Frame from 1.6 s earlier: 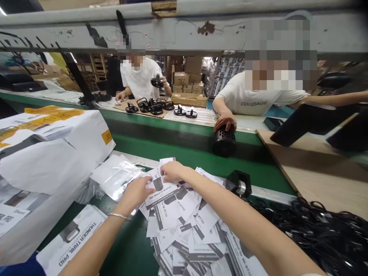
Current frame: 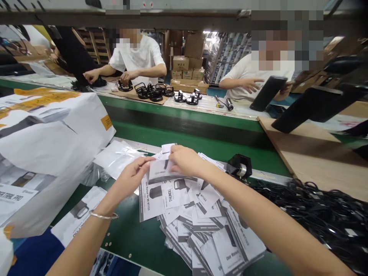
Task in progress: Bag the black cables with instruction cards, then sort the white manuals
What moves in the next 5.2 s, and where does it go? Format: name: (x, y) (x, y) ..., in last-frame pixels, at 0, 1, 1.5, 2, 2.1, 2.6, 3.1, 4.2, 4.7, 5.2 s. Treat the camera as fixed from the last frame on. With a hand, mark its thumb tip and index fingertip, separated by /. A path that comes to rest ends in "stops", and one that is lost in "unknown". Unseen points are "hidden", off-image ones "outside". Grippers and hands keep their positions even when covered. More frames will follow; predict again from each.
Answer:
first bunch of white manuals: (164, 169) (174, 203) (194, 204) (183, 207) (189, 202) (193, 196) (195, 200) (77, 224) (80, 217) (79, 220)
left hand: (151, 166)/(156, 161) (149, 205)/(149, 193) (180, 208)/(180, 201) (180, 204)/(177, 209) (181, 202)/(177, 197) (185, 193)/(170, 172) (185, 203)/(189, 201) (24, 264)/(20, 244) (94, 221)/(86, 204) unknown
right hand: (171, 168)/(174, 165) (191, 228)/(175, 207) (215, 209)/(218, 185) (203, 208)/(203, 184) (205, 204)/(203, 198) (203, 198)/(209, 175) (207, 199)/(203, 192) (105, 202)/(103, 198) (100, 219)/(94, 206) (203, 190)/(197, 189)

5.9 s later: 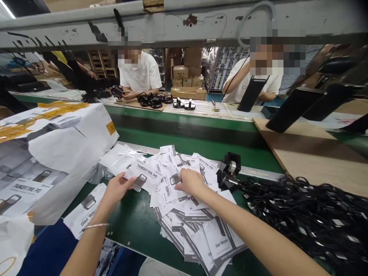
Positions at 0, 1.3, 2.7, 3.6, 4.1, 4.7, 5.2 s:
second bunch of white manuals: (171, 186) (146, 177) (163, 189) (172, 181) (185, 166) (183, 176) (186, 174)
left hand: (140, 176)/(135, 177) (132, 177)/(130, 174) (154, 186)/(152, 185) (149, 169)/(151, 170) (147, 180)/(147, 178) (165, 164)/(159, 162) (167, 165)/(161, 159)
right hand: (177, 187)/(180, 179) (154, 168)/(153, 167) (170, 190)/(172, 190) (174, 177)/(177, 179) (185, 162)/(187, 156) (183, 174)/(187, 174) (187, 172)/(187, 169)

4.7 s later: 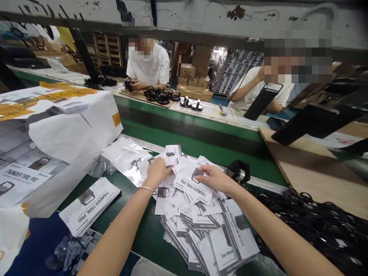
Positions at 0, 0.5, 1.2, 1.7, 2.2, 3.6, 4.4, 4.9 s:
second bunch of white manuals: (194, 180) (196, 178) (202, 177) (196, 174) (209, 167) (167, 191) (191, 178) (193, 191)
left hand: (172, 164)/(166, 161) (175, 165)/(169, 158) (174, 167)/(165, 159) (183, 163)/(175, 151) (168, 189)/(163, 185) (153, 198)/(155, 197) (166, 185)/(164, 181) (164, 181)/(158, 180)
right hand: (195, 178)/(198, 178) (198, 176)/(197, 172) (204, 179)/(200, 173) (203, 175)/(198, 173) (213, 163)/(212, 162) (188, 202)/(181, 205) (192, 173)/(193, 168) (193, 183)/(194, 185)

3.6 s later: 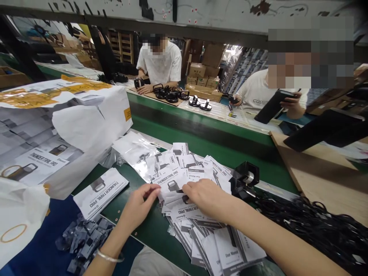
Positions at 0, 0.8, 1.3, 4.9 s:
second bunch of white manuals: (174, 185) (199, 174) (201, 187) hidden
left hand: (160, 190)/(162, 190) (173, 179)/(172, 176) (171, 175)/(165, 174) (158, 187)/(174, 169)
right hand: (195, 197)/(188, 200) (201, 169)/(201, 165) (200, 179)/(202, 181) unknown

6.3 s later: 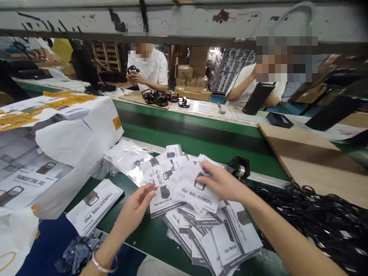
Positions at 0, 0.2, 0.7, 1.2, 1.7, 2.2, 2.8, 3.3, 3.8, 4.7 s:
second bunch of white manuals: (195, 186) (202, 182) (188, 214) (169, 201) (186, 181) (184, 186) (185, 192) (184, 197) (130, 196) (97, 202)
left hand: (155, 193)/(158, 188) (154, 194)/(154, 186) (146, 192)/(145, 194) (159, 188)/(164, 185) (177, 186)/(172, 175) (176, 190)/(175, 183) (173, 191)/(173, 188) (169, 190)/(173, 192) (117, 201)/(110, 192) (121, 212)/(122, 200)
right hand: (197, 178)/(198, 177) (203, 173)/(203, 174) (185, 203)/(185, 202) (174, 186)/(177, 188) (195, 184)/(202, 157) (195, 192)/(192, 180) (197, 191)/(198, 187) (193, 197)/(192, 192) (141, 191)/(142, 184) (155, 182)/(152, 180)

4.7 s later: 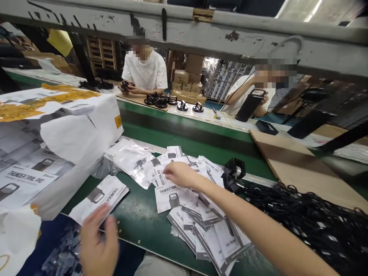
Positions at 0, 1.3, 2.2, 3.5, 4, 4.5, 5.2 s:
third bunch of white manuals: hidden (168, 178) (174, 147) (213, 157) (204, 173) (191, 172) (192, 170)
single white manual: hidden hidden hidden (161, 165) (152, 171) (159, 163) hidden
left hand: (130, 209)/(130, 197) (161, 186)/(158, 180) (161, 185)/(155, 180) (167, 175)/(164, 168) (148, 182)/(145, 170) (153, 170)/(154, 169) (163, 189)/(171, 184)
right hand: (161, 180)/(158, 178) (171, 179)/(174, 176) (179, 150)/(177, 148) (218, 154)/(216, 144) (206, 167)/(206, 165) (195, 165)/(193, 165) (197, 163)/(196, 162)

